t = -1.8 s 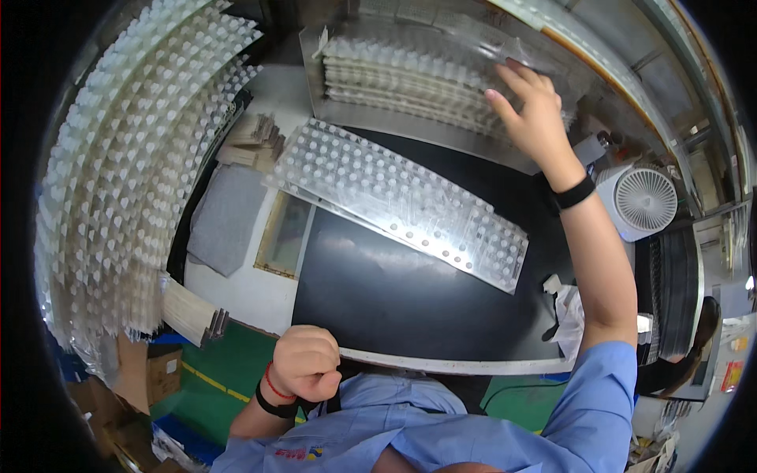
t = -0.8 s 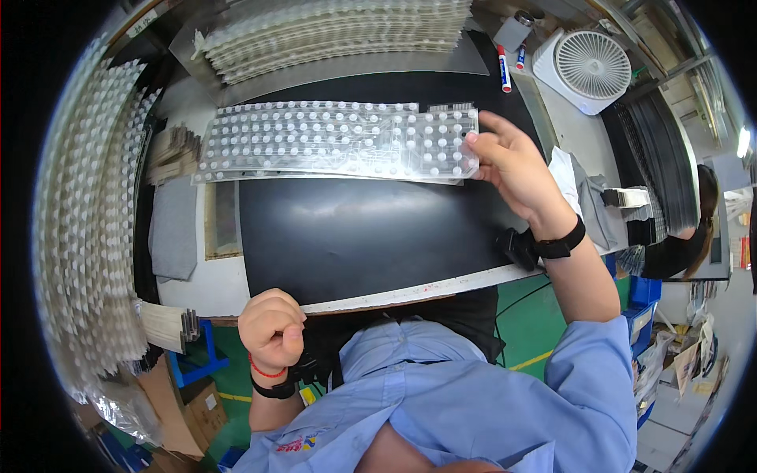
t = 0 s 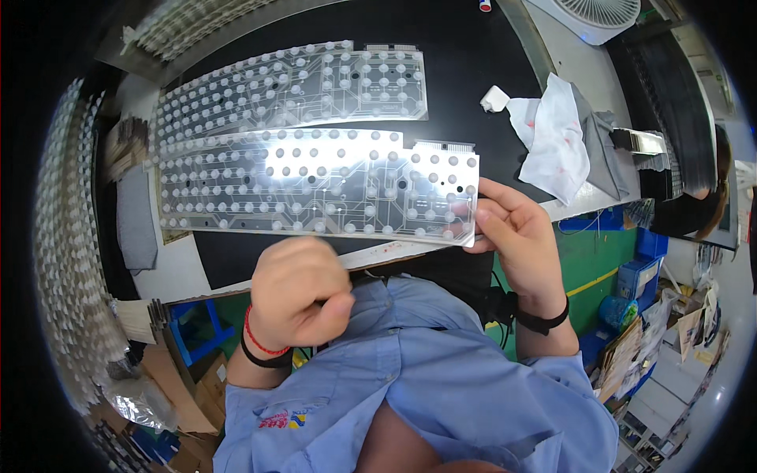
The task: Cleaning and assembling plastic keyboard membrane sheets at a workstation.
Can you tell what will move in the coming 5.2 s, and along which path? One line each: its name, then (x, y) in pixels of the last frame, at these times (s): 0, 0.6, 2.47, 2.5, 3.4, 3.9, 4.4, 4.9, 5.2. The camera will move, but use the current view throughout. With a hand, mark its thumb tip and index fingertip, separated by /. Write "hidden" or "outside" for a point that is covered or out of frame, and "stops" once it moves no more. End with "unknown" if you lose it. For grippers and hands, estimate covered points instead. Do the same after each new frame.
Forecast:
clear keyboard membrane sheet: (317, 186) (307, 196) (282, 206) (282, 204) (279, 206) (276, 199) (271, 202) (282, 200) (286, 203)
small white eraser: (494, 99) (494, 99) (448, 189) (422, 189) (479, 208) (442, 199) (432, 200) (472, 98) (472, 98)
white cloth with red stains: (552, 140) (552, 140) (552, 140) (552, 140) (552, 140) (552, 140) (552, 140) (552, 140) (541, 122)
left hand: (352, 293)/(340, 291) (371, 204)/(411, 153) (366, 222)/(365, 207) (366, 222)/(366, 206) (352, 232)/(357, 208) stops
right hand: (479, 210)/(465, 182) (453, 235)/(454, 197) (454, 203)/(444, 187) (439, 201)/(429, 186) (490, 216)/(481, 201) (454, 205)/(443, 192) (451, 214)/(438, 204) (491, 79)/(493, 47) (548, 156)/(542, 133)

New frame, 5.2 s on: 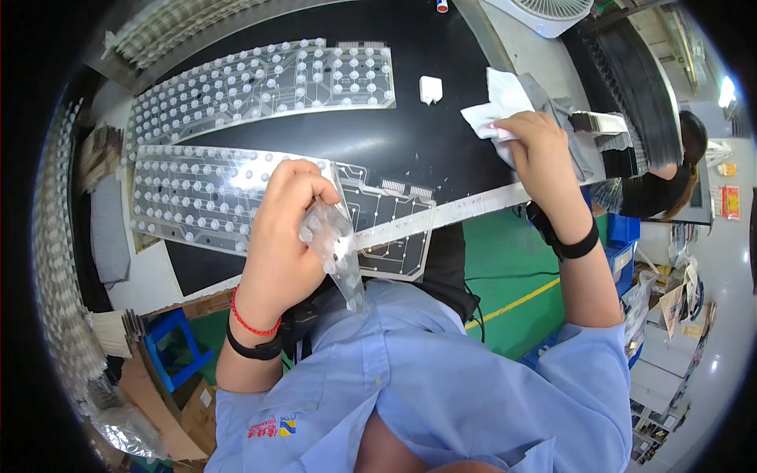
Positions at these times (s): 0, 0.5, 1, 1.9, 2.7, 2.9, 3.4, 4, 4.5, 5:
clear keyboard membrane sheet: (254, 207) (243, 203) (235, 200) (294, 215) outside outside hidden hidden hidden hidden
clear keyboard membrane sheet: (260, 85) (260, 85) (260, 85) (260, 85) (260, 85) (260, 85) (280, 156) (277, 203) stops
white cloth with red stains: (499, 109) (432, 168) (410, 173) (502, 133) stops
left hand: (325, 221)/(328, 202) (319, 226)/(321, 199) (317, 219)/(319, 196) (312, 224)/(313, 173) (320, 256)/(324, 264) (328, 255)/(328, 254) (319, 235)/(328, 212) (344, 215)/(366, 175) (340, 202)/(365, 166) (355, 204)/(335, 176)
right hand: (509, 142)/(501, 120) (445, 213)/(433, 194) (437, 222)/(412, 208) (414, 266)/(408, 215) outside outside (413, 268)/(391, 202) (431, 240)/(457, 230) (451, 230)/(470, 207) (438, 95)/(435, 76)

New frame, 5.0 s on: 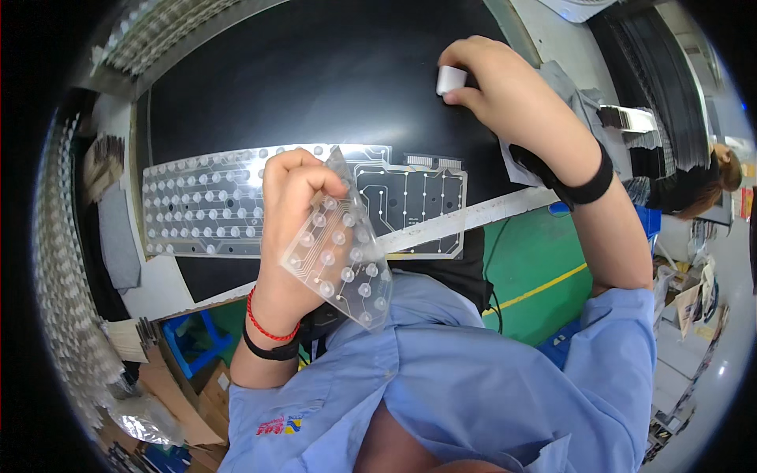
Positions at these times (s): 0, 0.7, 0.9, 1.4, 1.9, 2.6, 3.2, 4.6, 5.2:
small white eraser: (451, 80) (480, 166) (402, 168) (473, 166) (413, 163) (448, 175) (467, 54) stops
white cloth with red stains: (516, 166) (516, 166) (516, 166) (516, 166) (516, 166) (516, 166) (516, 166) (560, 258) (566, 236)
left hand: (357, 219)/(336, 187) (351, 227)/(354, 192) (350, 227)/(354, 194) (355, 226)/(353, 193) (352, 229)/(352, 192) (356, 227)/(350, 191) (355, 227)/(353, 192) (342, 224)/(344, 192) (341, 217)/(331, 188)
right hand: (450, 87)/(446, 66) (478, 174)/(470, 158) (415, 176)/(400, 161) (481, 176)/(472, 159) (425, 172)/(416, 158) (457, 183)/(448, 169) (473, 49)/(463, 27) (576, 251)/(567, 252) (580, 215)/(570, 212)

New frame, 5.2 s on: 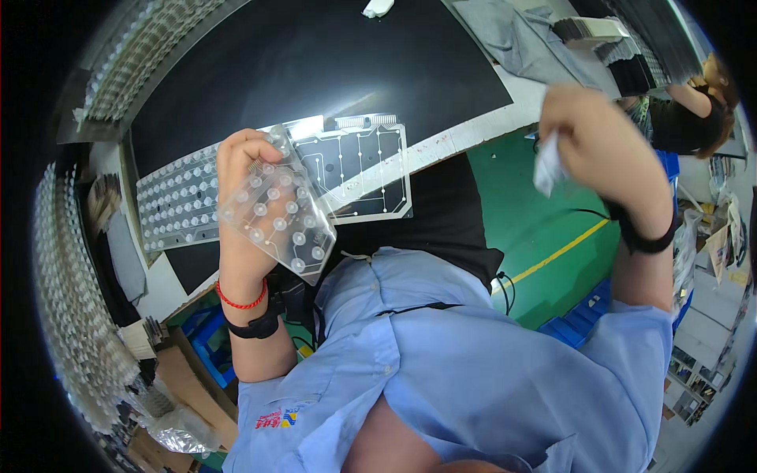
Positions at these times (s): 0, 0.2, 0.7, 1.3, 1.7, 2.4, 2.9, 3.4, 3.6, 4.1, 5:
clear keyboard membrane sheet: (260, 186) (262, 182) (258, 184) (264, 181) (246, 187) (217, 98) (155, 1) hidden hidden hidden hidden
white cloth with red stains: (549, 163) (324, 91) (393, 72) (469, 50) stops
left hand: (289, 182)/(275, 158) (274, 174)/(265, 155) (272, 176)/(255, 155) (276, 184)/(257, 143) (241, 230)/(201, 216) (206, 254)/(186, 256) (209, 252)/(192, 253) (215, 247)/(197, 245) (212, 251)/(192, 250) (203, 309)/(190, 312) (211, 289)/(201, 291)
right hand: (557, 134)/(546, 133) (363, 86)/(337, 70) (425, 61)/(401, 41) (502, 96)/(476, 48) (416, 189)/(387, 181) outside unknown

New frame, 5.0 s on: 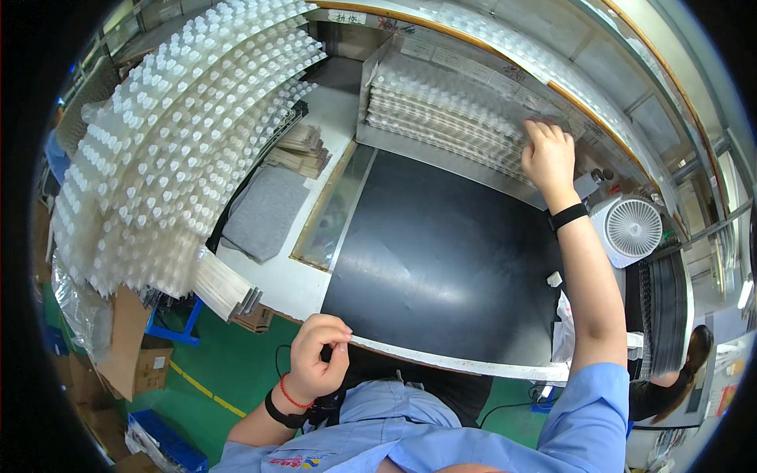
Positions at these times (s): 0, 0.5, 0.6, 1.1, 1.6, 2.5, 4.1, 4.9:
bundle of keyboard membrane sheets: hidden hidden hidden (151, 103) (148, 99) (482, 292) (455, 250) (480, 235)
left hand: (342, 338)/(346, 337) (345, 334)/(350, 331) (344, 336)/(350, 331) (61, 283)/(65, 245) unknown
right hand: (537, 140)/(528, 123) (511, 139)/(517, 116) (509, 133)/(520, 112) (554, 128)/(572, 133) (356, 172)/(376, 112) (493, 316)/(414, 262) (527, 298)/(526, 276) (563, 344)/(553, 319)

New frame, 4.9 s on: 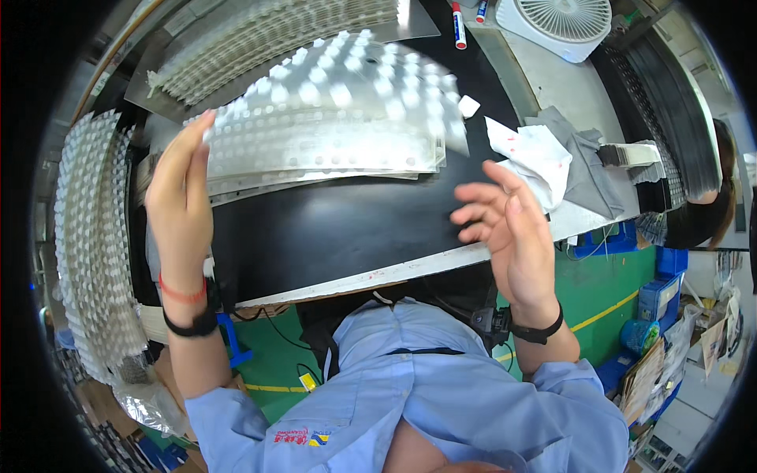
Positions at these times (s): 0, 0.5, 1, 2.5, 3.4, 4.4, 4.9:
small white eraser: (468, 106) (468, 106) (468, 106) (484, 190) (454, 225) (499, 222) (432, 221)
clear keyboard membrane sheet: (337, 80) (352, 247) (350, 241) (317, 249) stops
left hand: (205, 151)/(212, 122) (294, 253)/(289, 204) (341, 270)/(342, 207) (379, 250)/(383, 245) stops
right hand: (507, 199)/(483, 166) (485, 224)/(475, 191) (468, 221)/(473, 183) (488, 201)/(487, 182) (463, 237)/(453, 218) (504, 224)/(495, 211) (442, 228)/(432, 215)

